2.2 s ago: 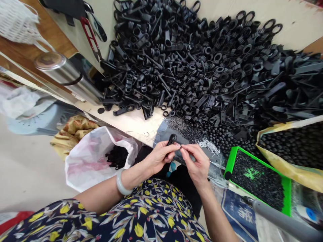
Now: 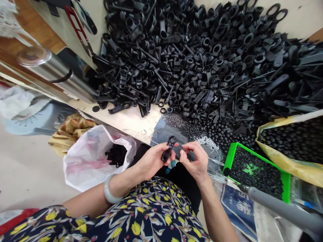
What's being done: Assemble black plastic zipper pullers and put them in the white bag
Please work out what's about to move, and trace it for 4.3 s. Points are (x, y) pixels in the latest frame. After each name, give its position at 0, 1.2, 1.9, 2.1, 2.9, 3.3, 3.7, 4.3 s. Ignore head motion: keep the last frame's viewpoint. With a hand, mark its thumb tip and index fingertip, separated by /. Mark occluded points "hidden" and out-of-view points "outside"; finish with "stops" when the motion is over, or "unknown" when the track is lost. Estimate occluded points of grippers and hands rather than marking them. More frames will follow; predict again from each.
left hand: (173, 147)/(178, 149) (172, 160)/(169, 152) (168, 159)/(169, 151) (169, 160)/(169, 151) (168, 160)/(169, 150) (169, 161)/(168, 150) (170, 161)/(167, 150) (170, 158)/(164, 147)
right hand: (182, 151)/(183, 149) (173, 155)/(171, 153) (172, 152)/(172, 154) (173, 151)/(173, 153) (173, 149)/(175, 153) (174, 151)/(174, 155) (166, 152)/(171, 155) (163, 150)/(169, 152)

